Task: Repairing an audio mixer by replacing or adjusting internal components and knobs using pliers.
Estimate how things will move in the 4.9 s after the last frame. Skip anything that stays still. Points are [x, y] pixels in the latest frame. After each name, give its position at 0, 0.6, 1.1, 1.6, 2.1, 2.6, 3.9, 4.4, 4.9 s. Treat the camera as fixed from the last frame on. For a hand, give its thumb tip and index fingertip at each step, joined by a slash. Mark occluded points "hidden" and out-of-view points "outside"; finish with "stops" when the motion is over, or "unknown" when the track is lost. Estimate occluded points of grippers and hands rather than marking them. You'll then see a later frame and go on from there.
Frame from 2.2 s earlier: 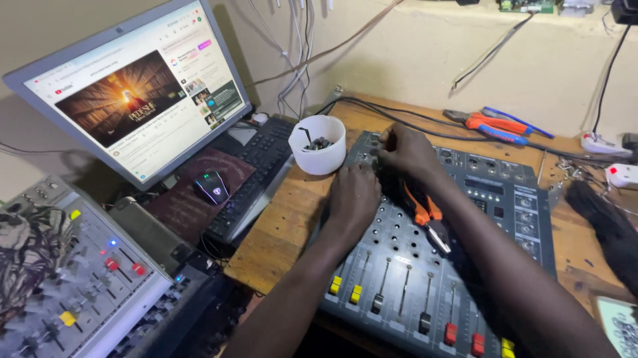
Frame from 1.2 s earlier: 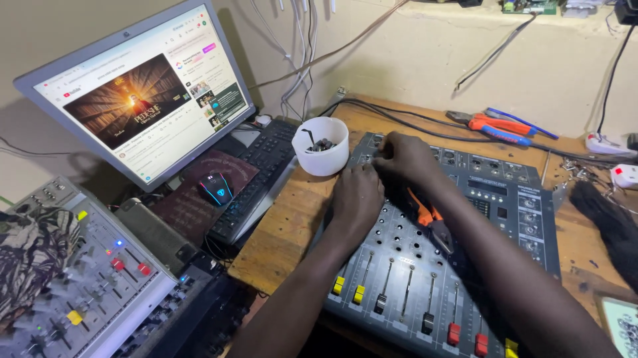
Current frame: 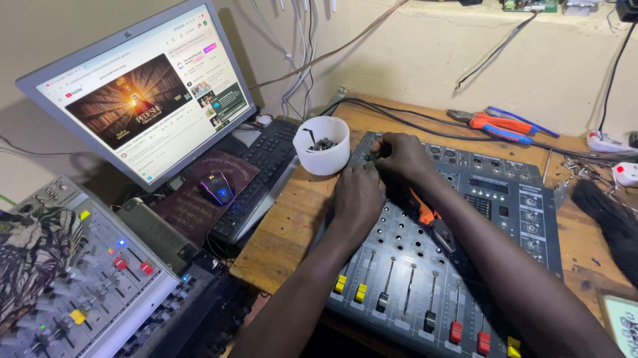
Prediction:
orange and black combination pliers: [430, 217] [430, 217] [430, 217] [430, 217] [430, 217] [423, 208] [383, 145] [378, 150] [381, 141]
left hand: [377, 179]/[369, 176] [387, 175]/[381, 162] [392, 182]/[390, 179] [381, 174]/[380, 161] [381, 170]/[379, 171] [386, 168]/[387, 158] [381, 133]/[384, 124] [379, 161]/[369, 147] [386, 159]/[378, 143]
right hand: [376, 163]/[376, 153] [504, 189]/[502, 174] outside [567, 222]/[557, 208] [430, 179]/[429, 168] [410, 206]/[429, 179] [373, 125]/[370, 102] [378, 124]/[384, 125] [367, 115]/[385, 100]

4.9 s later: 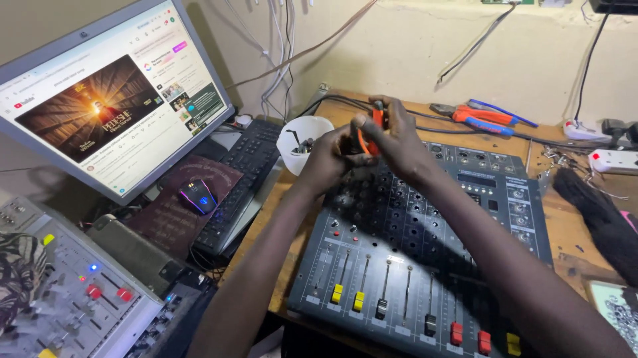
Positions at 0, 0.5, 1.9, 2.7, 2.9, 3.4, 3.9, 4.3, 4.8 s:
orange and black combination pliers: [371, 141] [371, 140] [379, 132] [450, 175] [452, 176] [452, 178] [453, 181] [451, 182] [423, 211]
left hand: [380, 162]/[371, 145] [362, 155]/[362, 147] [374, 147]/[362, 126] [374, 180]/[362, 183] [374, 176]/[370, 178] [377, 177]/[369, 180] [379, 173]/[373, 173] [383, 155]/[379, 151] [395, 170]/[397, 153]
right hand: [359, 116]/[376, 99] [346, 136]/[360, 129] [353, 132]/[369, 100] [453, 131]/[443, 133] [454, 130]/[442, 136] [455, 129]/[442, 139] [458, 126]/[443, 141] [441, 137]/[437, 144] [491, 108]/[492, 102]

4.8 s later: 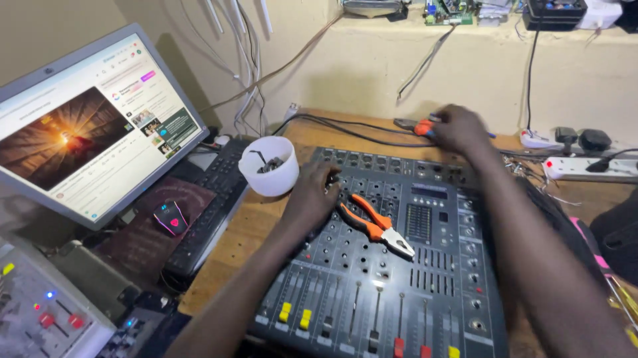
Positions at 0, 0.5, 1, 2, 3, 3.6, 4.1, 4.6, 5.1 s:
orange and blue cutting pliers: [427, 127] [423, 118] [327, 150] [343, 141] [331, 164] [333, 167] [336, 159] [336, 160] [326, 169]
left hand: [336, 188]/[338, 172] [325, 167]/[326, 155] [310, 147]/[308, 136] [319, 101]/[319, 98] [294, 123]/[294, 118] [287, 117]/[287, 113] [292, 120]/[290, 114] [285, 112]/[282, 108] [276, 120]/[274, 115]
right hand: [429, 125]/[433, 119] [437, 126]/[437, 118] [325, 137]/[346, 84] [311, 98]/[317, 125] [310, 129]/[311, 151] [301, 123]/[303, 149] [301, 114]/[309, 138] [306, 119]/[316, 146] [294, 136]/[303, 151]

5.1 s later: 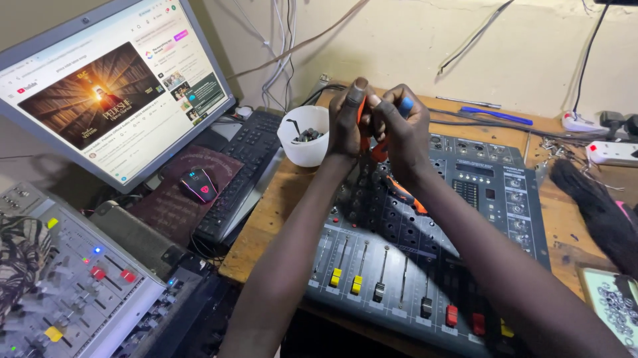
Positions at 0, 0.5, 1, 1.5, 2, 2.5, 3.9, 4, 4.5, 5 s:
orange and blue cutting pliers: [375, 139] [366, 140] [371, 139] [369, 140] [368, 139] [367, 138] [369, 137] [370, 138] [375, 114] [379, 124]
left hand: [351, 79]/[342, 75] [344, 78]/[331, 72] [348, 85]/[330, 72] [346, 87]/[319, 77] [345, 89]/[315, 79] [344, 94]/[317, 81] [348, 82]/[364, 88] [351, 83]/[362, 95] [384, 124]/[377, 104] [387, 134]/[378, 115]
right hand: [373, 96]/[378, 112] [350, 113]/[344, 73] [364, 116]/[347, 96] [364, 118]/[346, 97] [368, 116]/[348, 94] [367, 111]/[348, 97] [371, 113]/[358, 81] [372, 100]/[364, 73] [354, 98]/[359, 67] [376, 55]/[366, 67]

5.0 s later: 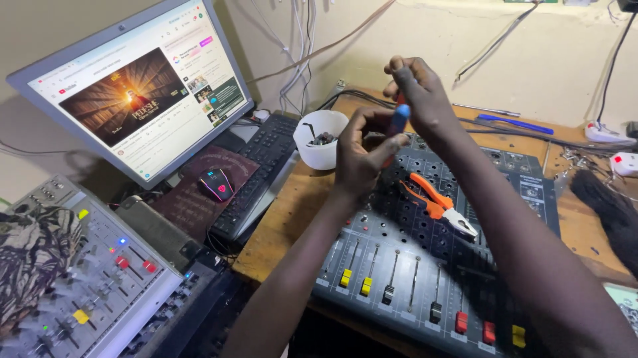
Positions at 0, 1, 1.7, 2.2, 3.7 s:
orange and blue cutting pliers: [396, 127] [403, 123] [392, 135] [396, 134] [441, 128]
left hand: [404, 138]/[395, 119] [407, 137]/[398, 126] [385, 157]/[387, 132] [410, 155]/[376, 115] [414, 149]/[401, 122]
right hand: [395, 61]/[385, 73] [420, 69]/[386, 70] [397, 52]/[373, 75] [409, 74]/[394, 75] [465, 59]/[440, 72]

